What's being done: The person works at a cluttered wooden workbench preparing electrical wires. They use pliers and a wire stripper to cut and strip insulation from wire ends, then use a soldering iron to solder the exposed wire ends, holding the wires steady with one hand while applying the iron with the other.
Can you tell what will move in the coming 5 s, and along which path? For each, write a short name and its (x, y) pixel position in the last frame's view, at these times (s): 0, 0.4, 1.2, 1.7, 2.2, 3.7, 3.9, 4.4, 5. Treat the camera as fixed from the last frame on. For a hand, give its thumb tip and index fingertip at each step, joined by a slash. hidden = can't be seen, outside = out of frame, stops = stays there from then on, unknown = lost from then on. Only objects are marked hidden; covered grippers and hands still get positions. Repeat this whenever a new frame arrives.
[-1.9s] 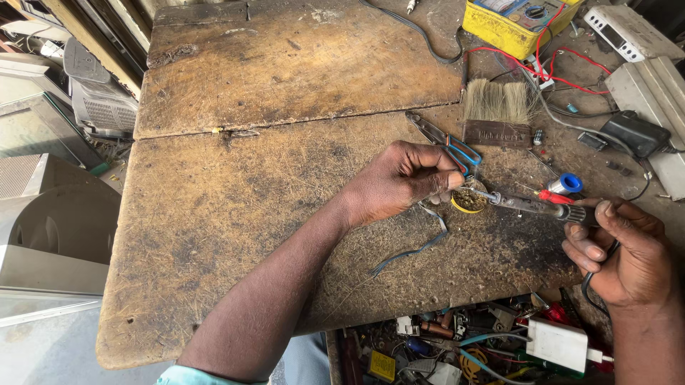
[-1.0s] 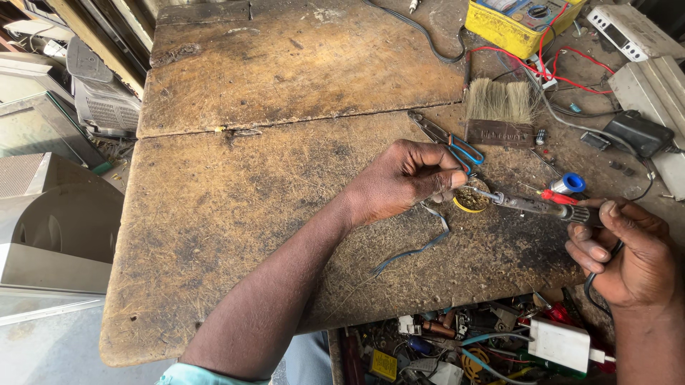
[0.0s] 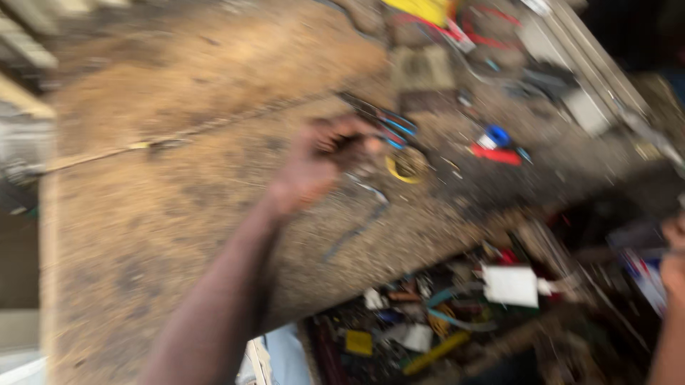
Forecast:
soldering iron: (666, 150) (666, 176) (613, 152) stops
short blue-grey ribbon wire: (380, 210) (367, 212) (372, 219) (383, 223) (386, 220) (343, 198) (371, 220) (375, 224) (376, 225)
left hand: (376, 149)/(381, 145) (362, 141)/(369, 135) (373, 144)/(381, 138) (383, 153)/(387, 150) (385, 157)/(391, 152) (357, 156)/(362, 151) (365, 160)/(371, 152) (378, 182)/(382, 176) (378, 182)/(383, 177)
right hand: (684, 222)/(679, 227) outside (554, 164)/(562, 157) (407, 201)/(411, 192) (458, 158)/(465, 149) (348, 261)/(346, 263) (523, 177)/(529, 167) (405, 213)/(415, 185) (394, 186)/(395, 176)

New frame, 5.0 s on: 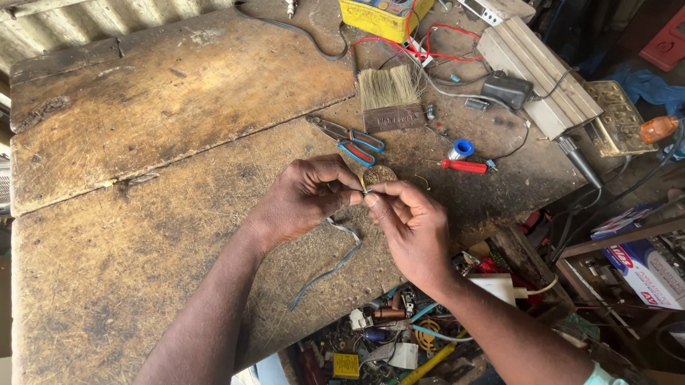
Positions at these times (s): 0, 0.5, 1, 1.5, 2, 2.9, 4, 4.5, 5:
short blue-grey ribbon wire: (356, 243) (358, 245) (358, 245) (338, 216) (309, 207) (260, 134) (203, 161) stops
grey cable with white connectors: (443, 93) (443, 93) (443, 93) (443, 93) (443, 93) (443, 93) (385, 183) (344, 206) (345, 227)
left hand: (355, 200)/(360, 195) (354, 195)/(356, 194) (352, 189)/(354, 189) (312, 117)/(320, 120) (227, 100)/(236, 108) (210, 105)/(155, 112) (315, 135)/(313, 121) (328, 139)/(336, 125) (335, 134)/(343, 125)
right hand: (371, 203)/(371, 193) (365, 206)/(369, 203) (365, 206)/(367, 203) (357, 211)/(356, 188) (366, 254)/(354, 232) (506, 83)/(507, 81) (444, 189)/(435, 183) (393, 256)/(385, 241) (384, 314)/(380, 293)

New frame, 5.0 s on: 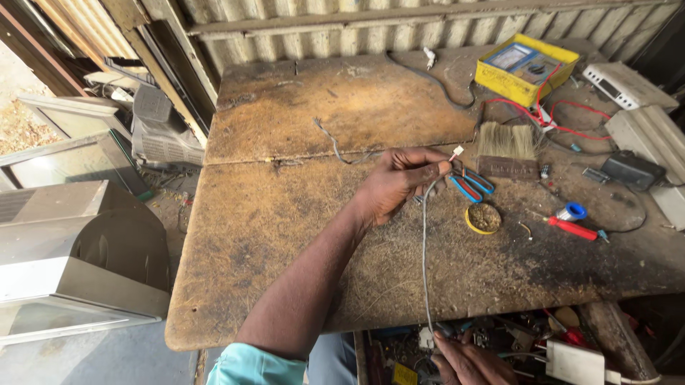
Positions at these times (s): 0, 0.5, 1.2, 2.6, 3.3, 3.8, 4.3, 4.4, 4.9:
grey cable with white connectors: (425, 257) (408, 255) (390, 252) (411, 260) (410, 255) (413, 259) stops
pliers with blue and red handles: (464, 180) (464, 180) (464, 180) (491, 155) (478, 162) (460, 167) stops
left hand: (446, 169)/(455, 164) (415, 150)/(416, 158) (411, 152)/(411, 159) (429, 158)/(429, 150) (423, 154)/(427, 136) (434, 161)/(439, 146) stops
right hand: (437, 357)/(440, 333) (462, 364)/(462, 325) (473, 347)/(483, 329) (490, 148)/(486, 147) (469, 163)/(465, 146) (455, 174)/(456, 155) (455, 175)/(457, 161) (454, 175)/(457, 162) (454, 176)/(459, 168)

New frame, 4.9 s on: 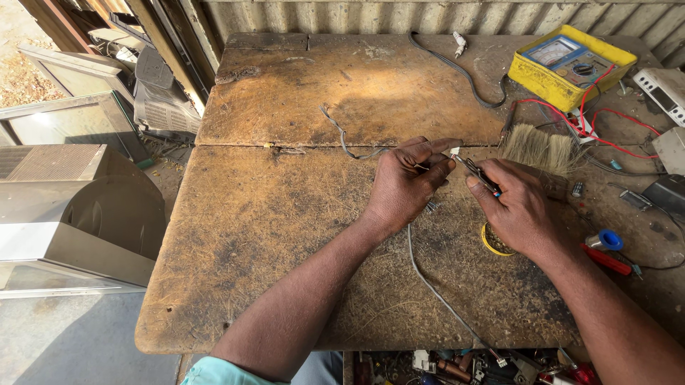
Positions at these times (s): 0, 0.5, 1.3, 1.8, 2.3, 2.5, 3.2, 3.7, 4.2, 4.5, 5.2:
grey cable with white connectors: (416, 269) (419, 268) (419, 264) (418, 264) (417, 268) (417, 268) (416, 269) (417, 269) (417, 266) (412, 271) (398, 280)
pliers with blue and red handles: (482, 175) (483, 174) (501, 166) (488, 176) (483, 179) (483, 179) (484, 181) (486, 180) (505, 159) (506, 160) (511, 161)
left hand: (452, 165)/(457, 145) (453, 163)/(459, 152) (448, 159)/(452, 140) (451, 163)/(453, 142) (453, 170)/(456, 152) (452, 171)/(456, 154) (449, 173)/(438, 179) (449, 169)/(441, 175) (441, 161)/(445, 152) (448, 173)/(454, 151) (449, 189)/(456, 163)
right hand: (471, 180)/(477, 172) (471, 178)/(478, 171) (484, 173)/(478, 154) (478, 180)/(476, 159) (474, 185)/(472, 162) (473, 185)/(471, 163) (468, 190)/(473, 179) (470, 187)/(480, 181) (488, 169)/(494, 167) (478, 180)/(479, 163) (475, 180)/(483, 163)

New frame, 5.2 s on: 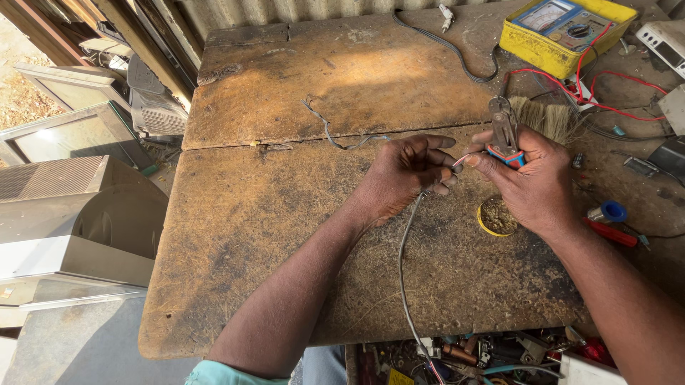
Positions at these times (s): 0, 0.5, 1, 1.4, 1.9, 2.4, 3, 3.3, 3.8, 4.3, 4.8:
grey cable with white connectors: (400, 267) (418, 262) (427, 264) (419, 262) (417, 262) (417, 263) (415, 263) stops
pliers with blue and red handles: (506, 137) (511, 134) (499, 140) (489, 152) (509, 137) (501, 139) (509, 140) (509, 133) (483, 149) (478, 150) (478, 152)
left hand: (445, 171)/(451, 143) (441, 162)/(444, 137) (444, 159)/(457, 149) (445, 152)/(449, 153) (454, 161)/(451, 159) (450, 154)/(450, 157) (444, 146)/(446, 158) (443, 145)/(448, 158) (442, 144)/(444, 152) stops
right hand: (471, 160)/(479, 141) (472, 161)/(480, 143) (467, 168)/(476, 153) (461, 176)/(470, 161) (468, 162)/(480, 150) (475, 158)/(476, 150) (504, 138)/(501, 133) (483, 151)/(489, 135) (478, 156)/(478, 130) (477, 160)/(478, 135) (476, 162)/(481, 149)

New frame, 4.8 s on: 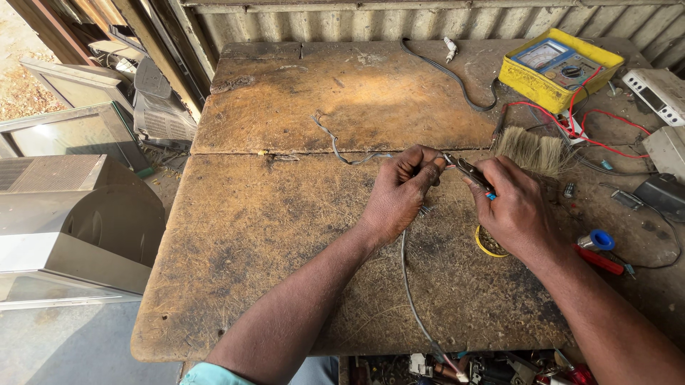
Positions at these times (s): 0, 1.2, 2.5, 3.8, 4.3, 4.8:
grey cable with white connectors: (405, 278) (386, 295) (407, 275) (413, 267) stops
pliers with blue and red handles: (475, 176) (468, 182) (516, 167) (482, 173) stops
left hand: (440, 163)/(444, 171) (472, 190)/(429, 187) (436, 156)/(439, 162) (442, 164)/(440, 171) stops
right hand: (473, 185)/(478, 174) (467, 191)/(474, 185) (520, 150)/(503, 160) (480, 180)/(478, 154) (481, 188)/(475, 159) (483, 187)/(481, 162)

